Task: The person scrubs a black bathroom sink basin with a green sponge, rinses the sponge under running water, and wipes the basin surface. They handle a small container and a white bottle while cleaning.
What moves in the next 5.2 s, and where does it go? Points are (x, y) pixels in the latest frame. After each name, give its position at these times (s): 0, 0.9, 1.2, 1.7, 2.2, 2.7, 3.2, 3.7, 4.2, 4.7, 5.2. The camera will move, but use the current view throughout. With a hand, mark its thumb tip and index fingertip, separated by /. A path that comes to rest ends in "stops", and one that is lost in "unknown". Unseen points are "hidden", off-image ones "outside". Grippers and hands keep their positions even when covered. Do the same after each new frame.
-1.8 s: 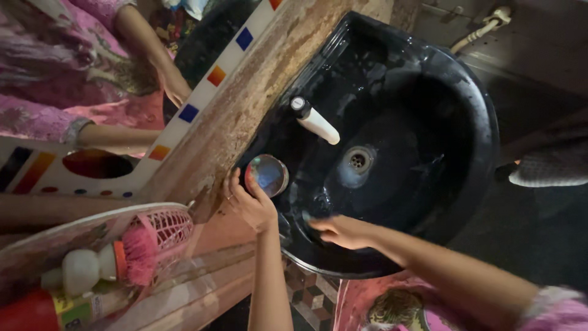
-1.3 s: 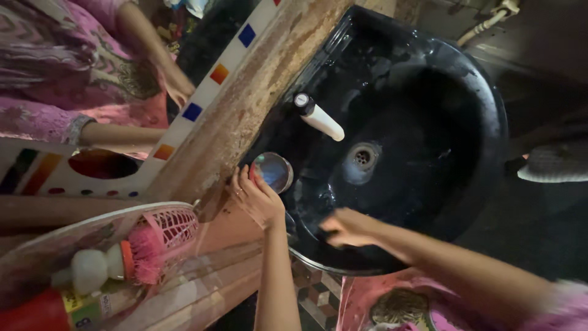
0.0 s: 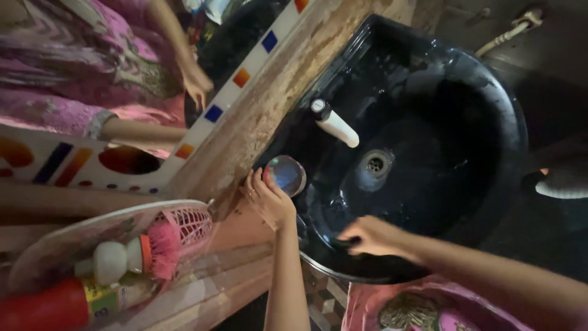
green scrubbing sponge: (348, 243) (321, 207) (330, 177) (316, 185) (395, 232) (403, 244) (335, 228) (351, 235) (449, 101) (445, 188) (361, 235)
right hand: (354, 254)/(341, 238) (326, 220)/(323, 208) (325, 184)/(329, 177) (320, 196)/(318, 188) (405, 243)/(398, 242) (415, 247)/(392, 250) (356, 244)/(336, 231) (369, 250)/(350, 240) (484, 114)/(479, 102) (453, 203)/(435, 208) (374, 239)/(359, 235)

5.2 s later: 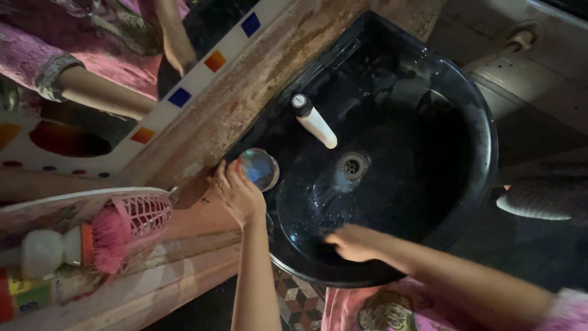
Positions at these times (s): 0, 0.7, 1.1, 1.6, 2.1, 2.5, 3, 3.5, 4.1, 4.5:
green scrubbing sponge: (328, 239) (310, 217) (342, 232) (381, 238) (376, 219) (349, 225) (425, 184) (349, 226) (358, 247) (447, 180)
left hand: (240, 168)/(235, 161) (240, 171)/(235, 161) (332, 217)/(340, 215) (370, 240)/(373, 232) (374, 221)/(368, 213) (339, 215)/(338, 216) (422, 190)/(416, 182) (341, 215)/(341, 217) (351, 250)/(350, 241) (439, 188)/(436, 182)
right hand: (340, 245)/(326, 239) (322, 226)/(312, 210) (350, 244)/(343, 233) (504, 210)/(500, 186) (499, 270)/(512, 259) (512, 260)/(515, 259) (518, 257)/(517, 254) (509, 249)/(511, 247) (510, 252)/(509, 252) (506, 254)/(508, 251)

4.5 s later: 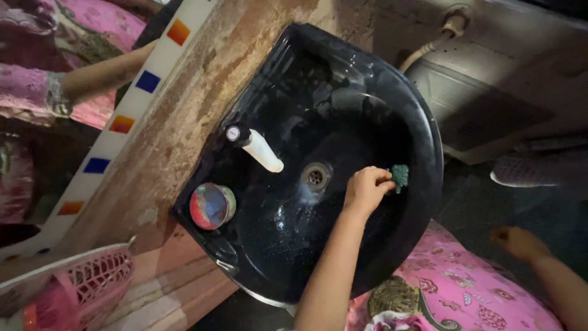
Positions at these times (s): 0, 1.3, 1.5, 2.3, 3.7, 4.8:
green scrubbing sponge: (399, 177) (399, 162) (357, 108) (341, 105) (404, 165) (292, 125)
left hand: (392, 187)/(389, 181) (400, 165)/(390, 161) (357, 105)/(356, 110) (335, 103)/(337, 106) (401, 171)/(396, 171) (304, 141)/(302, 137)
right hand: (484, 235)/(487, 229) (479, 246)/(484, 241) (473, 239)/(476, 233) (484, 227)/(482, 221) (493, 253)/(500, 249) (471, 240)/(474, 237)

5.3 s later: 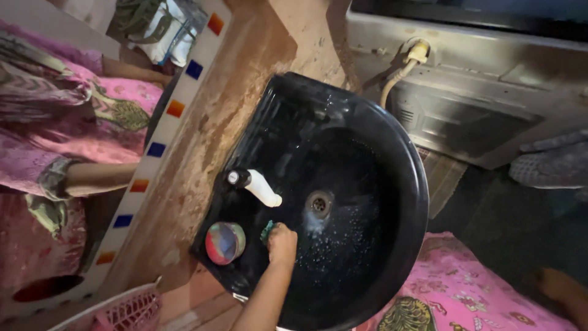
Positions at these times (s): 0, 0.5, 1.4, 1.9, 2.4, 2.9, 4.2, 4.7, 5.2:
green scrubbing sponge: (268, 232) (285, 206) (283, 241) (314, 149) (316, 162) (388, 201) (328, 164) (360, 181) (379, 221)
left hand: (281, 234)/(277, 235) (295, 216)/(291, 214) (297, 249)/(295, 249) (327, 162)/(326, 163) (316, 172)/(317, 171) (386, 209)/(384, 206) (325, 165)/(326, 163) (351, 185)/(353, 186) (369, 223)/(373, 222)
right hand: (512, 276)/(517, 274) (493, 234)/(488, 221) (420, 282)/(417, 230) (408, 280)/(412, 233) (409, 281)/(411, 232) (416, 288)/(416, 230) (420, 281)/(412, 228) (422, 273)/(410, 233) (428, 266)/(408, 227)

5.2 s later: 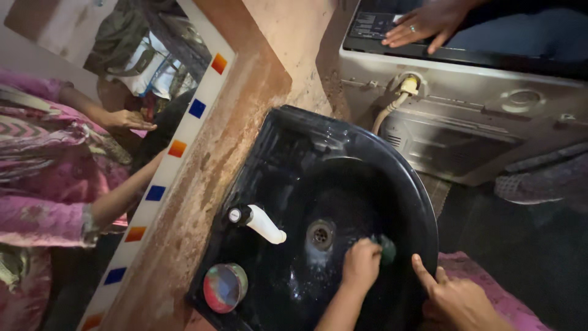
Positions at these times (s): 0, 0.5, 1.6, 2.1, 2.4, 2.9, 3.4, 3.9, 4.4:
green scrubbing sponge: (385, 249) (340, 192) (378, 262) (315, 222) (329, 280) (332, 258) (372, 236) (301, 259) (362, 262)
left hand: (375, 252)/(379, 250) (331, 194)/(335, 197) (368, 265)/(373, 266) (312, 230)/(313, 229) (321, 285)/(324, 286) (323, 258)/(327, 259) (369, 247)/(371, 248) (298, 266)/(301, 267) (353, 266)/(355, 265)
right hand: (439, 293)/(415, 254) (432, 299)/(416, 253) (427, 310)/(410, 252) (426, 315)/(413, 256) (433, 307)/(409, 259) (437, 308)/(413, 255) (430, 316)/(410, 256) stops

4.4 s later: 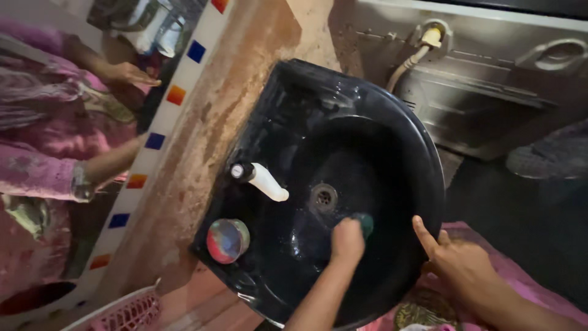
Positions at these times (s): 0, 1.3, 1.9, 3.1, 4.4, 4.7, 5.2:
green scrubbing sponge: (364, 224) (369, 211) (364, 237) (405, 196) (403, 175) (380, 147) (378, 134)
left hand: (355, 228)/(357, 227) (360, 211)/(359, 214) (350, 239)/(353, 242) (395, 201)/(394, 199) (399, 180)/(393, 176) (377, 150)/(377, 154) (380, 139)/(371, 140)
right hand: (425, 278)/(416, 215) (437, 262)/(412, 219) (425, 271)/(409, 216) (430, 262)/(425, 243) (425, 267)/(417, 231) (436, 254)/(421, 236) (423, 276)/(421, 238)

